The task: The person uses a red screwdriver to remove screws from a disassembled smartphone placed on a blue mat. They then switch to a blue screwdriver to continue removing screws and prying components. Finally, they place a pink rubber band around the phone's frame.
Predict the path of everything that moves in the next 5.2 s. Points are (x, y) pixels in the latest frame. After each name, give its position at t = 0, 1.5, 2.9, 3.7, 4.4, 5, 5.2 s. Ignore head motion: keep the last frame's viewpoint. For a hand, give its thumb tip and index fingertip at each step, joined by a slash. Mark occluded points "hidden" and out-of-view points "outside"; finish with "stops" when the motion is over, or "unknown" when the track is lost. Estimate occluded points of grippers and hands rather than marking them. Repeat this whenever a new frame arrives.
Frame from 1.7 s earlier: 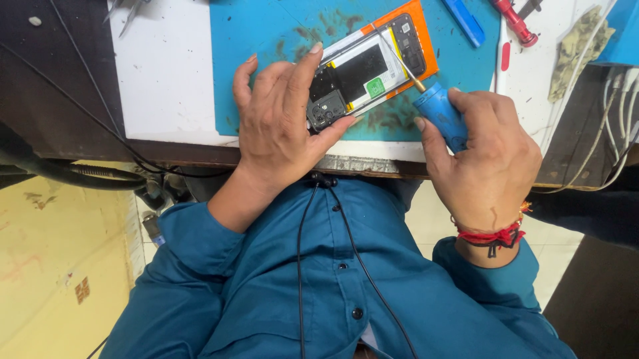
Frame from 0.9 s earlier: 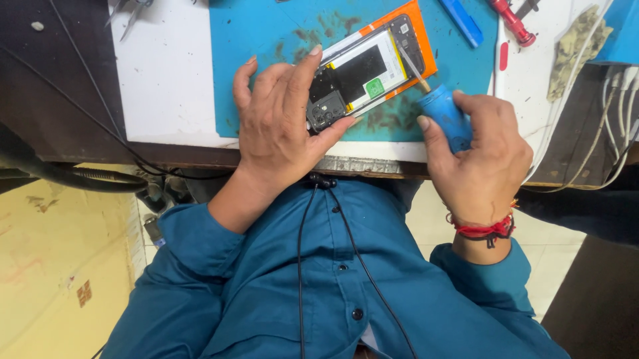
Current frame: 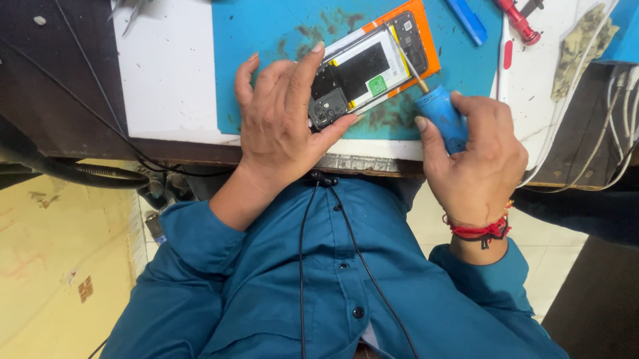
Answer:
blue rotary tool with thin metal shaft: (445, 120) (439, 127) (436, 129) (440, 58) (429, 54) stops
left hand: (355, 119)/(316, 48) (354, 119)/(316, 49) (355, 118)/(318, 47) (358, 49)/(375, 27) (350, 35)/(361, 28) (314, 52)/(321, 47) (298, 55)/(306, 52)
right hand: (426, 126)/(453, 108) (418, 130)/(448, 114) (416, 134)/(447, 113) (409, 66)/(444, 41) (401, 67)/(439, 40) stops

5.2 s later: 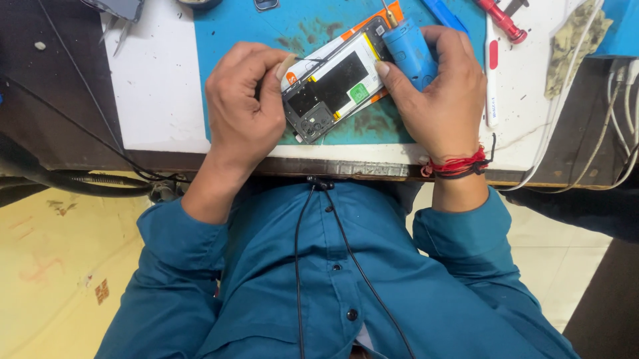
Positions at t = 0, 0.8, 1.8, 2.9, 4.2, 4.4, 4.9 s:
blue rotary tool with thin metal shaft: (411, 55) (411, 52) (412, 55) (399, 134) (393, 111) (389, 113) (376, 122)
disassembled smartphone: (342, 79) (341, 78) (341, 80) (340, 81) (362, 60) stops
thin black adhesive strip: (312, 60) (287, 68) (231, 56) hidden (196, 50) stops
left hand: (281, 62)/(290, 59) (261, 71)/(267, 68) (201, 65)/(215, 65) (196, 71)/(187, 65) (330, 120)/(312, 90) stops
right hand: (386, 70)/(420, 46) (387, 68)/(420, 45) (389, 69)/(421, 49) (375, 141)/(405, 111) (377, 117)/(398, 94) (375, 123)/(395, 98) (362, 132)/(378, 101)

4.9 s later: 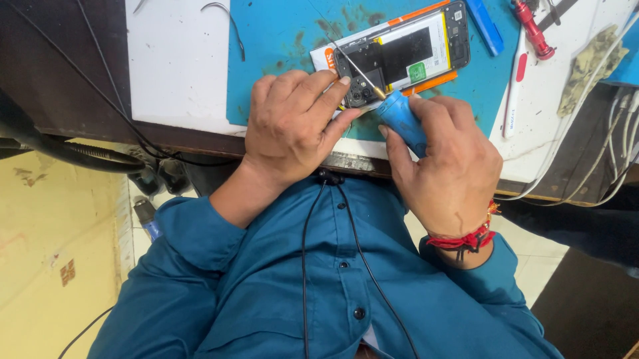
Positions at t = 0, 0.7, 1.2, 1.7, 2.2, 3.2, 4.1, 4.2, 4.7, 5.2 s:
blue rotary tool with thin metal shaft: (405, 124) (407, 138) (411, 144) (414, 193) (406, 199) (319, 163) (330, 154) (336, 155) (335, 163) (339, 168)
disassembled smartphone: (401, 53) (401, 53) (402, 53) (414, 55) stops
flat blue utility knife: (485, 25) (485, 25) (485, 25) (485, 25) (485, 25) outside (432, 92) (378, 127) (399, 119) (458, 85)
left hand: (357, 115)/(345, 79) (356, 114)/(341, 79) (354, 112)/(335, 81) (328, 179)/(335, 174) (293, 160)/(293, 155) (341, 158)/(330, 98) (357, 164)/(346, 110) (361, 164)/(354, 114) (352, 174)/(345, 124) (358, 176)/(352, 130)
right hand: (389, 132)/(413, 103) (392, 146)/(416, 117) (393, 149)/(418, 121) (398, 212)/(414, 174) (392, 228)/(405, 183) (500, 22)/outside (442, 105)/(430, 96) (405, 138)/(403, 111) (437, 122)/(437, 112) (468, 102)/(461, 107)

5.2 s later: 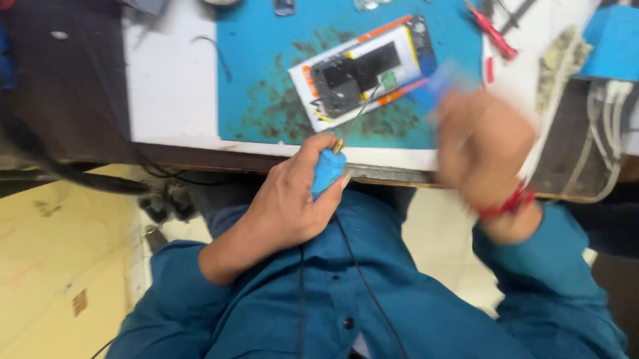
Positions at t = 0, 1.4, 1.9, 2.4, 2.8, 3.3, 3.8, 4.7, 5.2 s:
blue rotary tool with thin metal shaft: (326, 174) (324, 170) (334, 192) (318, 197) (312, 215) (320, 238) (294, 150) (400, 162) (402, 169)
disassembled smartphone: (373, 66) (373, 66) (373, 66) (373, 66) (373, 66) (373, 66) (373, 66) (384, 63) (385, 61)
flat blue utility knife: (431, 90) (519, 14) hidden hidden hidden hidden hidden hidden hidden
left hand: (345, 180)/(335, 137) (339, 178)/(330, 137) (344, 201)/(348, 165) (331, 206)/(336, 168) (310, 233)/(338, 200) (306, 244)/(343, 221) (321, 175)/(294, 102) (348, 129)/(307, 41) (347, 122)/(316, 49)
right hand: (440, 104)/(434, 109) (511, 23)/(518, 24) (470, 103)/(441, 107) (403, 162)/(413, 139) (409, 207)/(421, 198) (426, 247)/(441, 234) (458, 152)/(474, 118) (382, 167)/(410, 143) (387, 176)/(408, 151)

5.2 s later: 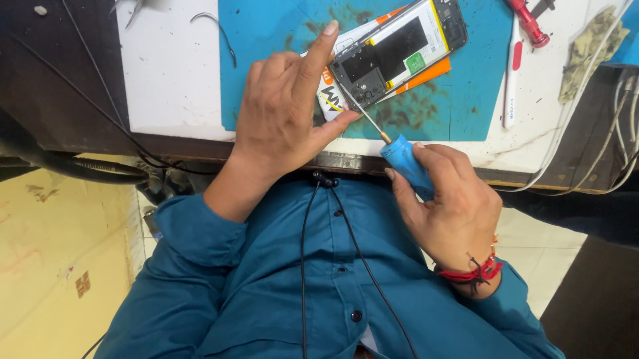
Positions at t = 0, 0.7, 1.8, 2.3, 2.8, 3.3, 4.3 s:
blue rotary tool with thin metal shaft: (409, 168) (417, 182) (403, 146) (462, 100) (497, 109) (522, 122) (485, 93)
disassembled smartphone: (397, 50) (398, 50) (394, 49) (391, 47) (370, 80) stops
left hand: (352, 115)/(323, 36) (351, 118)/(324, 40) (355, 118)/(308, 29) (361, 124)/(327, 28) (324, 113)/(314, 22) (372, 142)/(376, 103) (372, 148)/(372, 96)
right hand: (393, 174)/(417, 149) (403, 188)/(426, 164) (393, 156)/(408, 128) (445, 111)/(480, 86) (475, 120)/(505, 92) (506, 131)/(531, 101) (487, 113)/(493, 73)

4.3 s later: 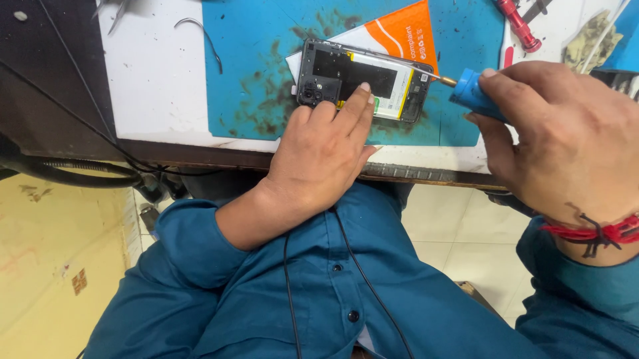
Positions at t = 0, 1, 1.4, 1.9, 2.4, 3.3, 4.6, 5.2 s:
blue rotary tool with thin metal shaft: (481, 97) (448, 88) (432, 79) (410, 76) (390, 89) (404, 123) (512, 114) (468, 131)
disassembled smartphone: (364, 82) (363, 80) (364, 80) (363, 79) (361, 79) (361, 73) (365, 67) (344, 74)
left hand: (369, 151)/(369, 99) (365, 148)/(365, 100) (365, 147)/(368, 101) (365, 148)/(369, 101) (364, 148)/(368, 97) (366, 166)/(364, 91) (339, 107)/(339, 37) (355, 165)/(316, 97)
right hand: (483, 116)/(488, 77) (449, 112)/(454, 74) (441, 107)/(439, 68) (434, 91)/(417, 67) (414, 121)/(392, 75) (414, 153)/(386, 109) (526, 151)/(510, 99) (461, 129)/(478, 101)

